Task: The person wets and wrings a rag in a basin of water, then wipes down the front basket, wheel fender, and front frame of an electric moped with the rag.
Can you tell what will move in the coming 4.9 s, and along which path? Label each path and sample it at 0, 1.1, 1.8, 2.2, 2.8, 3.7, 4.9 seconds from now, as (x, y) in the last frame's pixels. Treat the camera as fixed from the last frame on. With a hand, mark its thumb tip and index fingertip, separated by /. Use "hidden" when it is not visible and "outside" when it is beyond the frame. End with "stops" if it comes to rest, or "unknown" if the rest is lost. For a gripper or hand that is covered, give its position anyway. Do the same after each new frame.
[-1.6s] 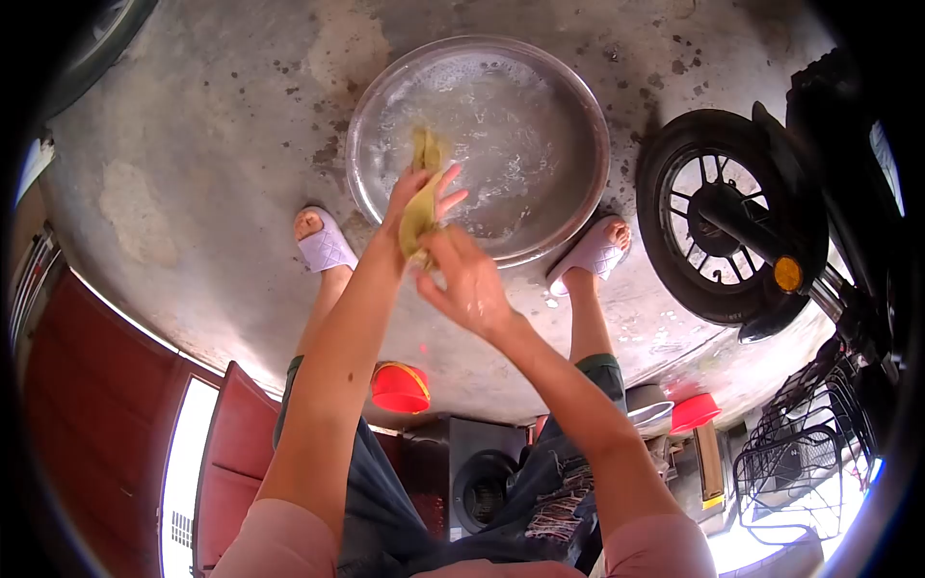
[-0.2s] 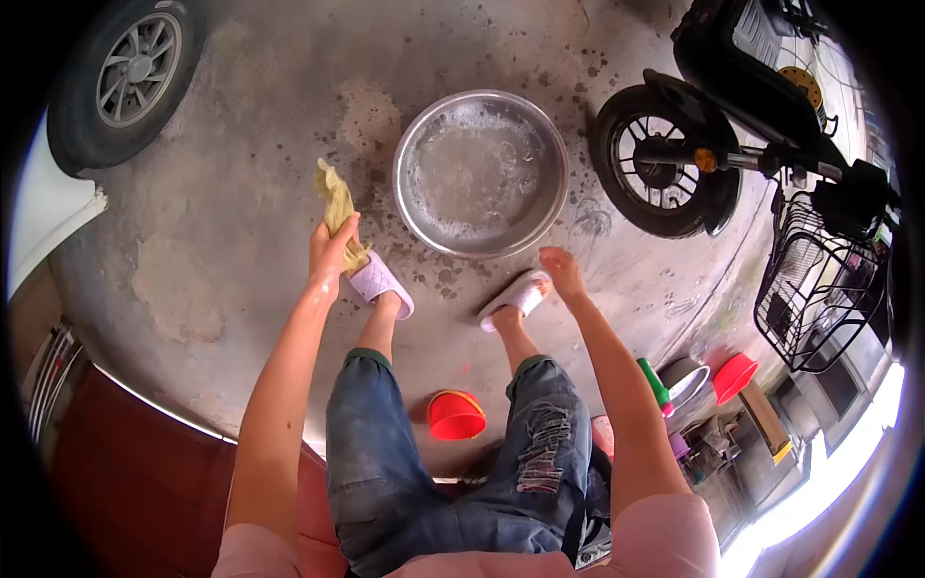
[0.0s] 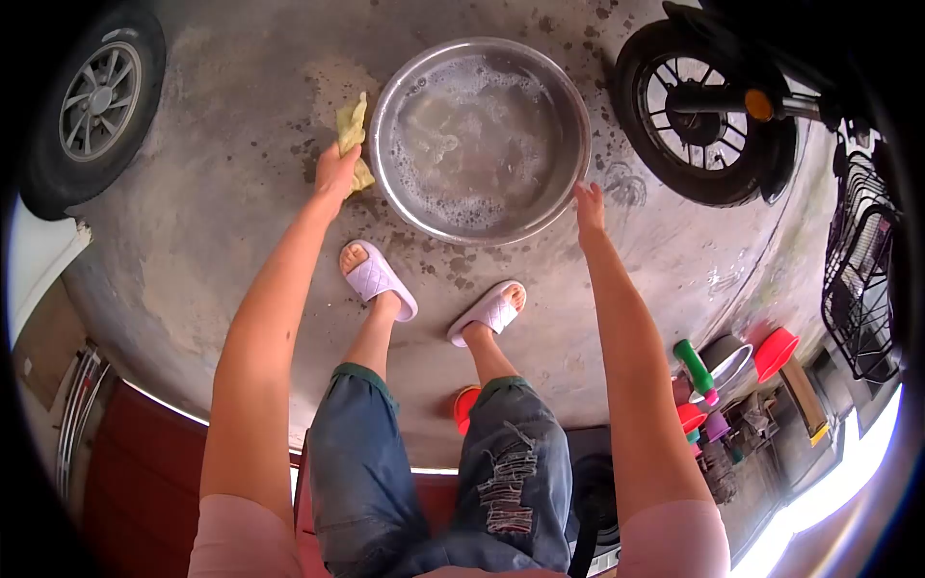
yellow rag: (351, 136) (592, 253) (537, 280) (294, 517) outside (740, 102) (707, 197)
round metal basin of soapy water: (480, 142) (587, 311) (595, 325) stops
left hand: (359, 146)/(358, 146) (582, 269)/(571, 258) (517, 279)/(519, 269) (290, 548)/(266, 526) outside (769, 107)/(739, 123) (719, 117)/(711, 121)
right hand: (577, 185)/(586, 183) (609, 353)/(602, 346) (592, 388)/(595, 383) (464, 569)/(478, 560) outside (757, 177)/(729, 168) (715, 203)/(715, 194)

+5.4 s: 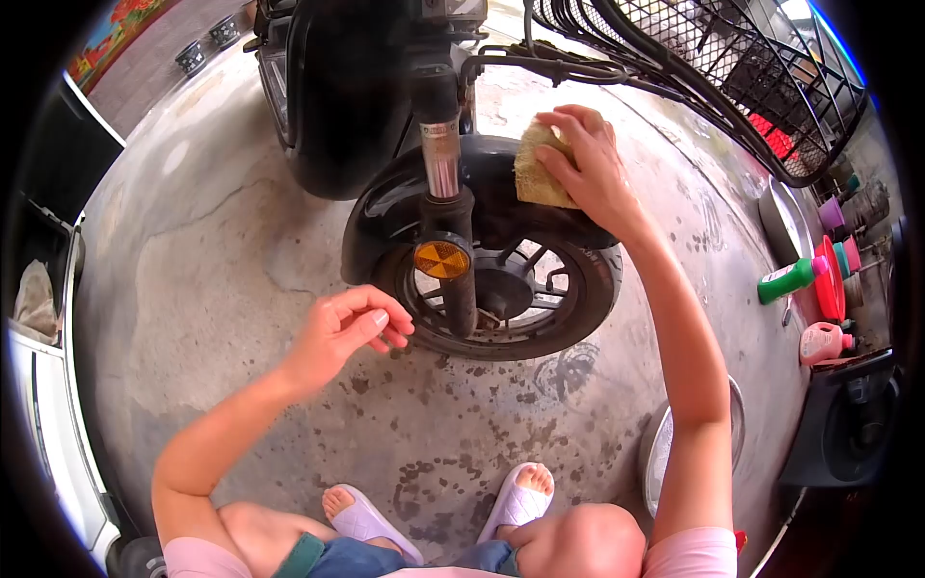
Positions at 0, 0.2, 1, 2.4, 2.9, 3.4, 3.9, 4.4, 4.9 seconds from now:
yellow rag: (539, 166) (487, 179) (389, 154) (588, 226) (573, 221) (557, 229) (574, 225) (569, 223) (562, 208)
left hand: (383, 310)/(400, 320) (361, 275)/(378, 283) (343, 253)/(354, 261) (351, 261)/(362, 270) (362, 262)/(379, 269) (342, 267)/(358, 274) (330, 270)/(342, 277) (362, 256)/(374, 264) (337, 262)/(349, 270)
right hand: (551, 140)/(542, 125) (481, 145)/(468, 137) (436, 166)/(407, 159) (590, 218)/(603, 176) (501, 264)/(475, 214) (517, 153)/(516, 132) (549, 139)/(544, 155) (536, 131)/(534, 151) (581, 153)/(558, 174)

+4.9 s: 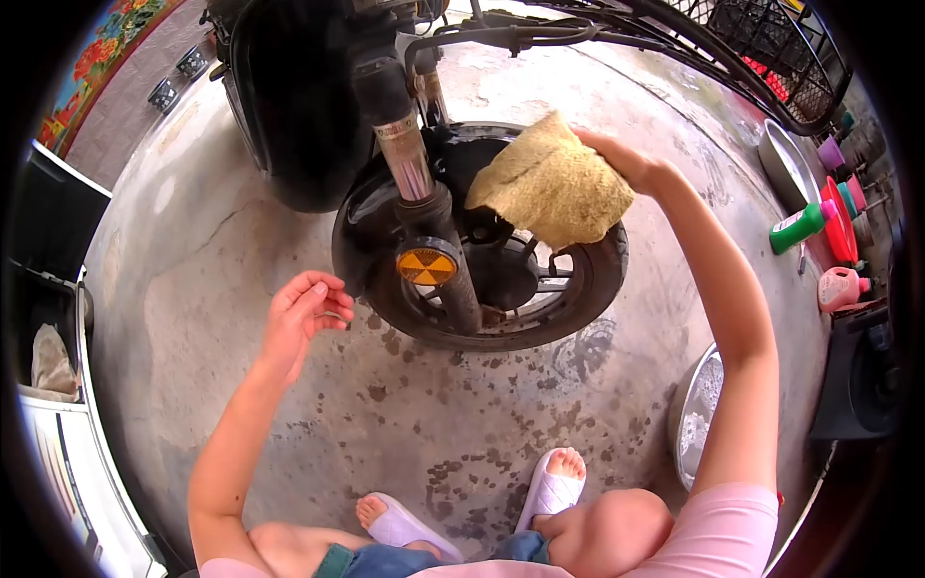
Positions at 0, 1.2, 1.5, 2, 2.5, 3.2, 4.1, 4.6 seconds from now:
yellow rag: (552, 185) (467, 160) (470, 181) (402, 157) (421, 162) (310, 46) (450, 85) (427, 64)
left hand: (322, 282)/(337, 288) (340, 283)/(356, 289) (329, 285)/(344, 291) (321, 284)/(338, 286) (329, 276)/(348, 280) (334, 280)/(351, 284) (343, 244)/(314, 159) (370, 17)/outside
right hand: (562, 123)/(543, 149) (414, 117)/(440, 96) (453, 118)/(452, 101) (382, 212)/(381, 182) (384, 217)/(381, 198) (314, 119)/(295, 70) (457, 91)/(452, 59) (438, 85)/(428, 54)

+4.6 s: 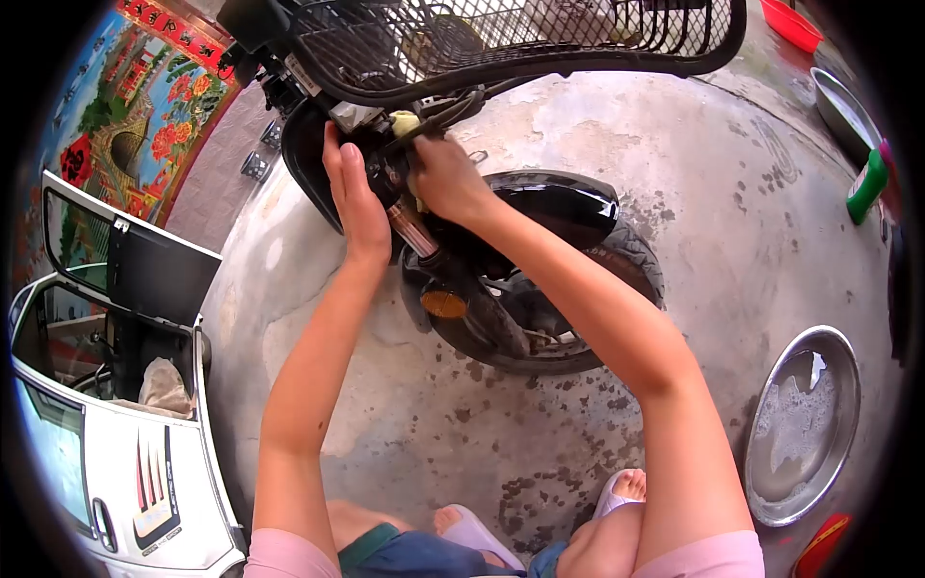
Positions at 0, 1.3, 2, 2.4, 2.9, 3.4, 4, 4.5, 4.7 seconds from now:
yellow rag: (410, 152) (415, 176) (444, 167) (436, 164) (434, 164) (450, 176) (413, 127) (422, 168) (402, 130)
left hand: (343, 146)/(335, 123) (363, 148)/(347, 122) stops
right hand: (423, 166)/(410, 143) (422, 141)/(416, 142) (458, 127)/(468, 126) (427, 127)/(411, 125) (419, 128)/(426, 114) (473, 169)/(482, 165) (410, 168)/(400, 136) (405, 140)/(396, 125) (409, 171)/(381, 134)

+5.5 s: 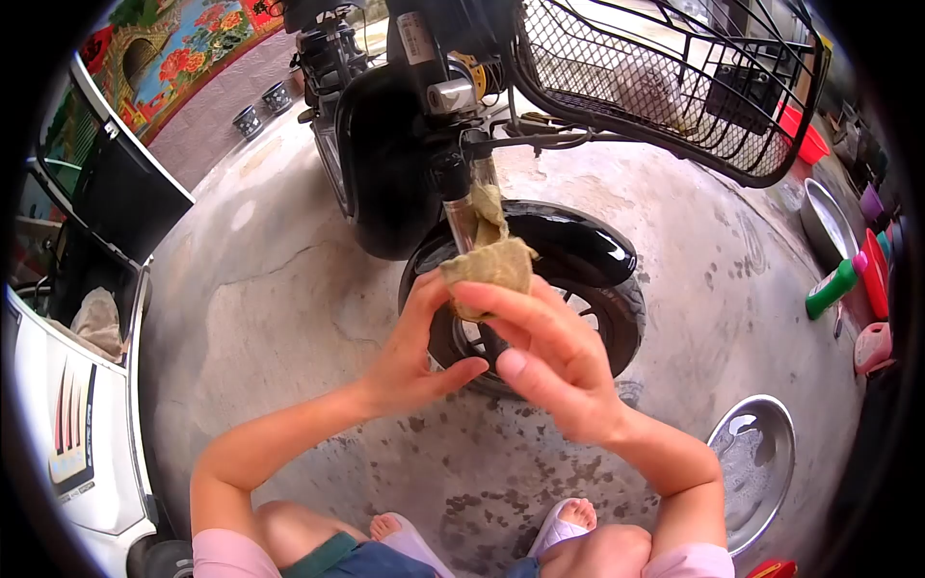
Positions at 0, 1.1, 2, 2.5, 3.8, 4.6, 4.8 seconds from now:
yellow rag: (488, 263) (465, 155) (445, 166) (457, 190) (411, 184) (429, 222) (418, 227)
left hand: (475, 341)/(463, 277) (447, 175)/(430, 150) (452, 177)/(438, 151) (436, 169)/(405, 148) (442, 192)/(423, 151) (449, 288)/(451, 246) (439, 297)/(444, 262)
right hand: (507, 354)/(472, 291) (500, 292)/(481, 289) (612, 260)/(606, 245) (589, 252)/(608, 224) (578, 219)/(584, 211) (563, 206)/(574, 210) (563, 206)/(575, 208)

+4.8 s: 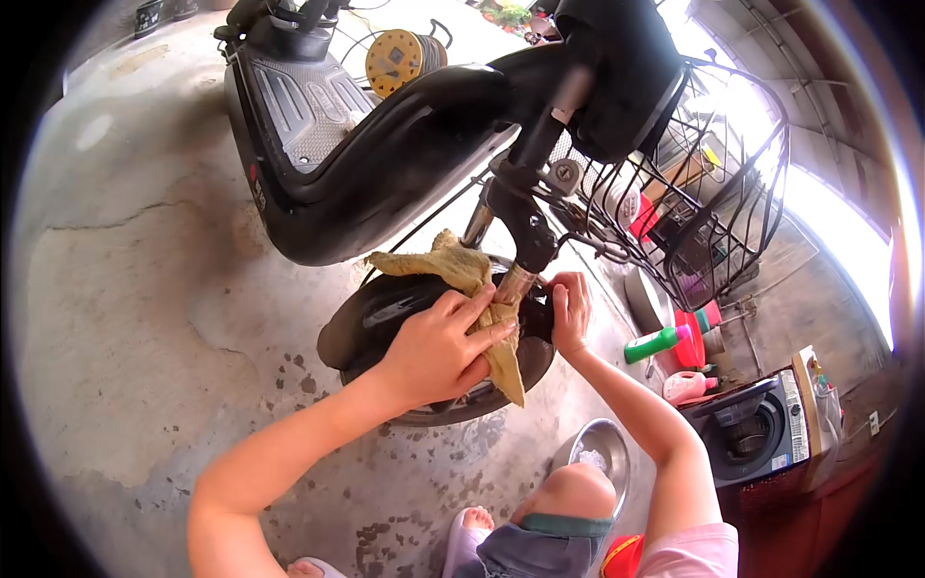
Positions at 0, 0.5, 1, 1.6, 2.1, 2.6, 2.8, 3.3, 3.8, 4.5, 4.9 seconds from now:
yellow rag: (465, 277) (432, 466) (467, 433) (501, 325) (506, 323) (509, 320) (507, 313) (503, 315) (528, 340) (478, 361) (478, 363)
left hand: (485, 358)/(508, 329) (466, 476)/(448, 453) (458, 450)/(460, 426) (485, 342)/(471, 314) (481, 345)/(492, 330) (500, 369)/(507, 340) (503, 362)/(506, 337) (487, 362)/(491, 337) (496, 368)/(522, 351) (462, 384)/(483, 372) (471, 388)/(496, 374)
right hand: (560, 284)/(556, 284) (556, 314)/(561, 302) (500, 465)/(488, 439) (530, 325)/(537, 307) (519, 342)/(525, 329) (530, 346)/(527, 330) (523, 335)/(523, 321) (521, 323)/(528, 317) (563, 348)/(571, 344) (506, 377)/(515, 370) (507, 382)/(520, 375)

